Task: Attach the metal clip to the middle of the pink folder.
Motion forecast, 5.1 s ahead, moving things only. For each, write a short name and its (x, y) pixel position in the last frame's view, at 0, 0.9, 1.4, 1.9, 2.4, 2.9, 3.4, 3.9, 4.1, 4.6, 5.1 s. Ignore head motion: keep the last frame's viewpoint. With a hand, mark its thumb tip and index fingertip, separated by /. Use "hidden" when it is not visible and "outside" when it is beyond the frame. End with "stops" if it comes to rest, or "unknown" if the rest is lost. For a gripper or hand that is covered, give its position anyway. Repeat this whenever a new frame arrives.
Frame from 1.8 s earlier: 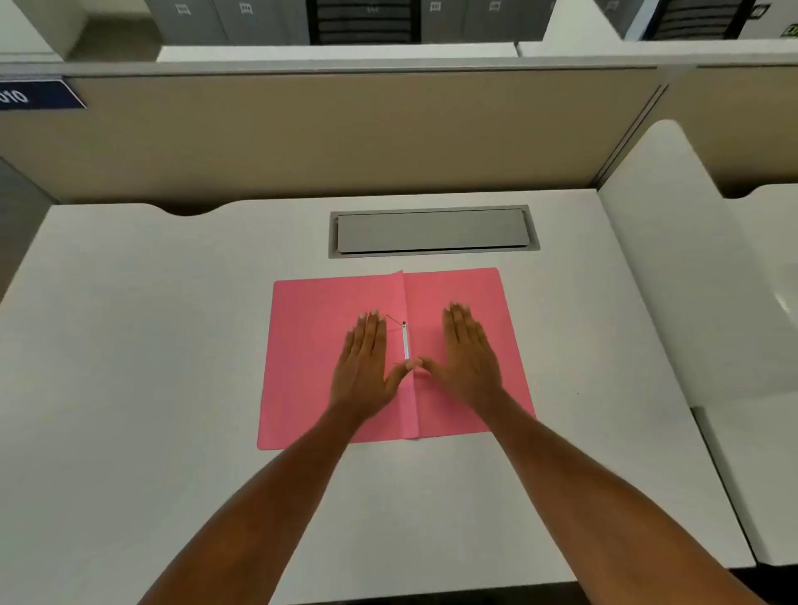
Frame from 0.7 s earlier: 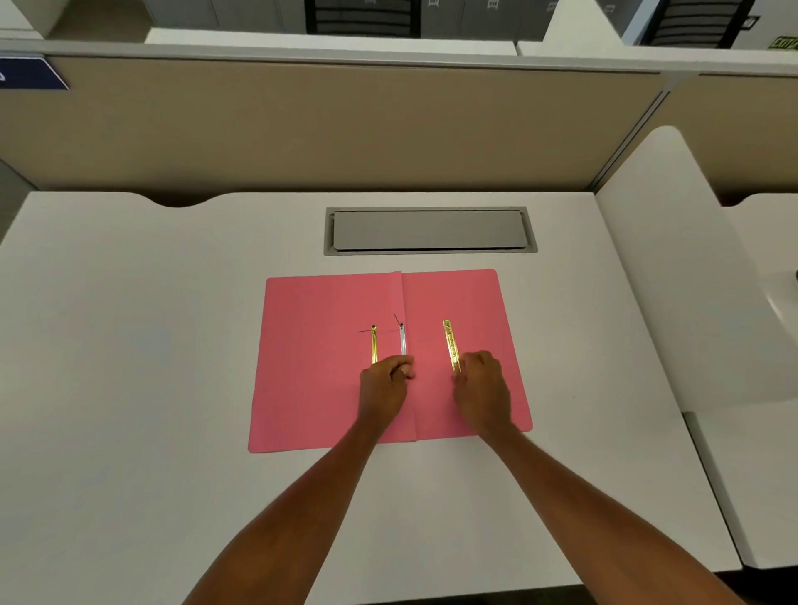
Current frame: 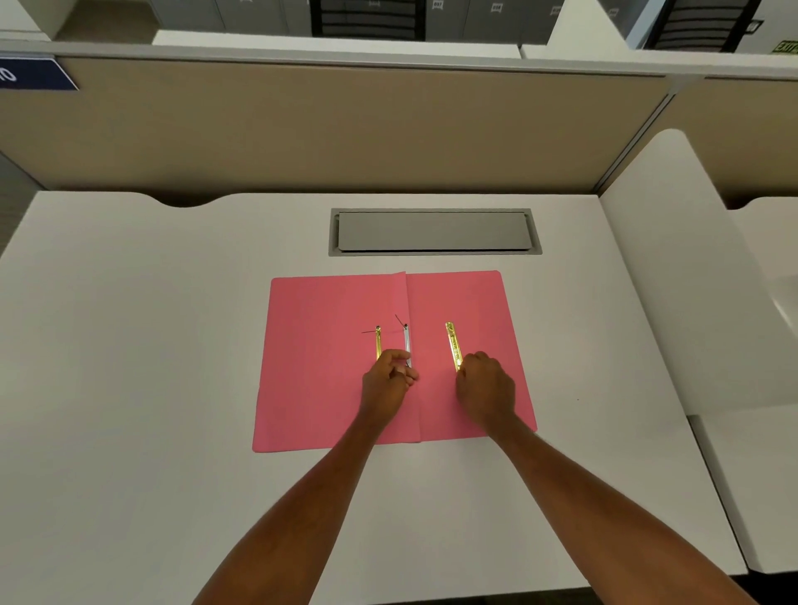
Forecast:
gold metal clip bar: (454, 348) (419, 336) (408, 341) stops
left hand: (391, 376)/(406, 363) (409, 366)/(418, 363) (406, 367)/(416, 363) (399, 368)/(411, 359) (381, 334)/(395, 315) (393, 335)/(408, 327) (394, 334)/(408, 325) (399, 332)/(411, 324) (396, 336)/(400, 322) (401, 350)/(360, 312) (408, 352)/(357, 313)
right hand: (467, 371)/(468, 372) (428, 370)/(427, 366) (419, 369)/(419, 363) (414, 369)/(412, 363) (408, 372)/(409, 364) (408, 372)/(409, 365) (408, 377)/(409, 367) (413, 378)/(410, 369) (414, 381)/(410, 371) (417, 377)/(414, 369) (423, 368)/(417, 372)

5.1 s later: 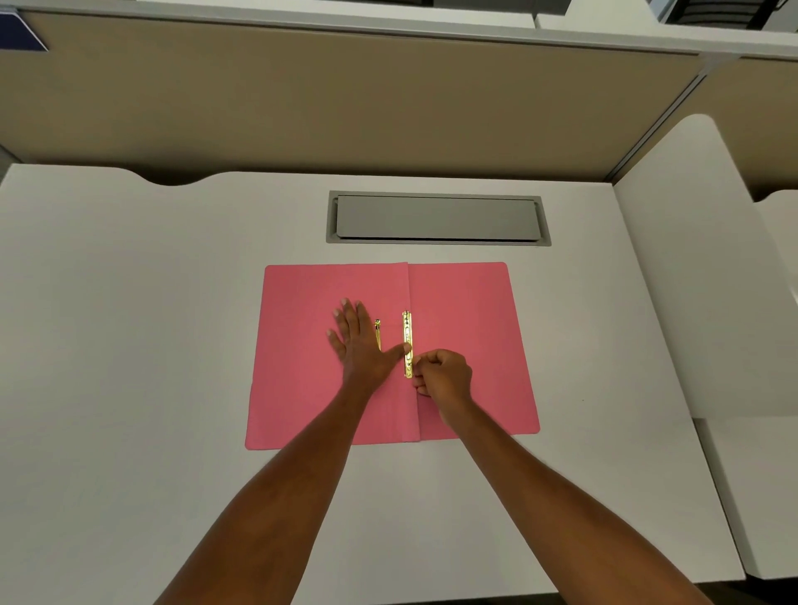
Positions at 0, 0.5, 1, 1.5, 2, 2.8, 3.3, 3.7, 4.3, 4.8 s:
right hand: (423, 365)/(417, 369) (412, 371)/(412, 371) (427, 400)/(422, 390) (399, 407)/(414, 371) (416, 357)/(414, 355) (410, 310)/(406, 310) (406, 311)/(417, 300) (406, 316)/(411, 309) (407, 308)/(416, 297) (408, 378)/(411, 352)

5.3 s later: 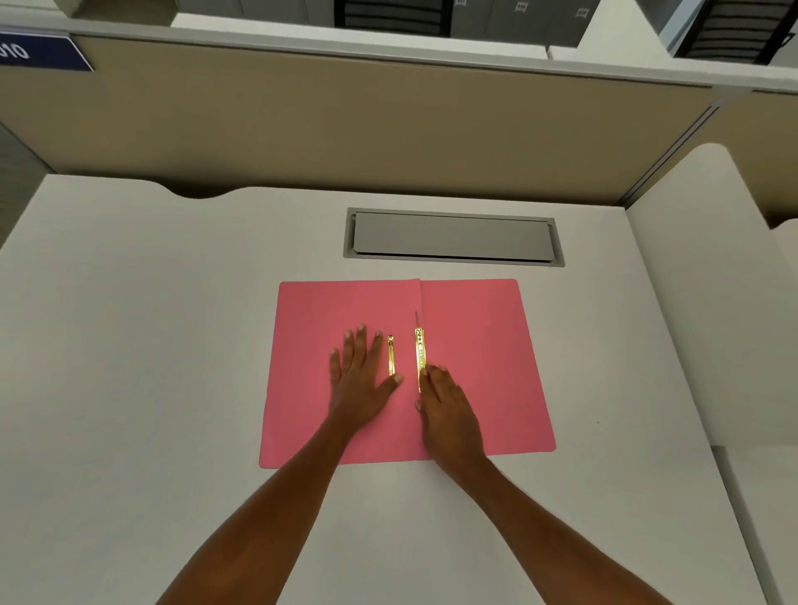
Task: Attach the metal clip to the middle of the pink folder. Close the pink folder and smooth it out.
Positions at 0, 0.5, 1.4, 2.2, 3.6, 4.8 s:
pink folder: (405, 369) (405, 369) (406, 371) (435, 382) (466, 380) (406, 318)
left hand: (399, 374)/(375, 332) (299, 419)/(265, 401) (275, 375)/(273, 406) (369, 383)/(400, 377) (438, 445)/(428, 413) (361, 393)/(339, 355)
right hand: (423, 404)/(427, 375) (420, 405)/(425, 370) (419, 407)/(426, 370) (410, 384)/(399, 378) (464, 432)/(492, 389) (457, 391)/(489, 361)

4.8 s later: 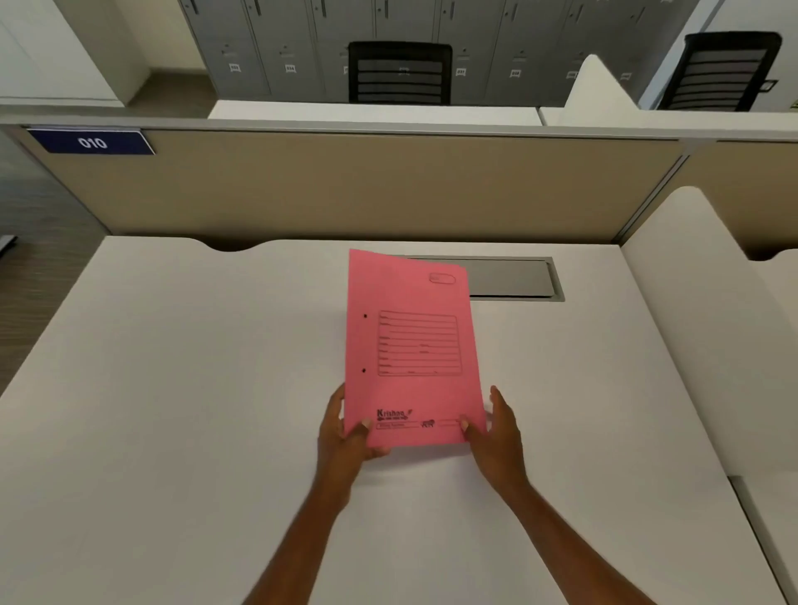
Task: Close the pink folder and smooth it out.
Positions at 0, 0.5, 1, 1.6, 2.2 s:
pink folder: (413, 352) (333, 302) (331, 303) (331, 291) (330, 290)
left hand: (373, 420)/(353, 386) (285, 359)/(270, 339) (286, 344)/(277, 330) (285, 325)/(279, 312) (288, 328)/(259, 317)
right hand: (463, 420)/(493, 391) (391, 376)/(388, 367) (379, 362)/(378, 357) (373, 345)/(376, 349) (375, 336)/(387, 346)

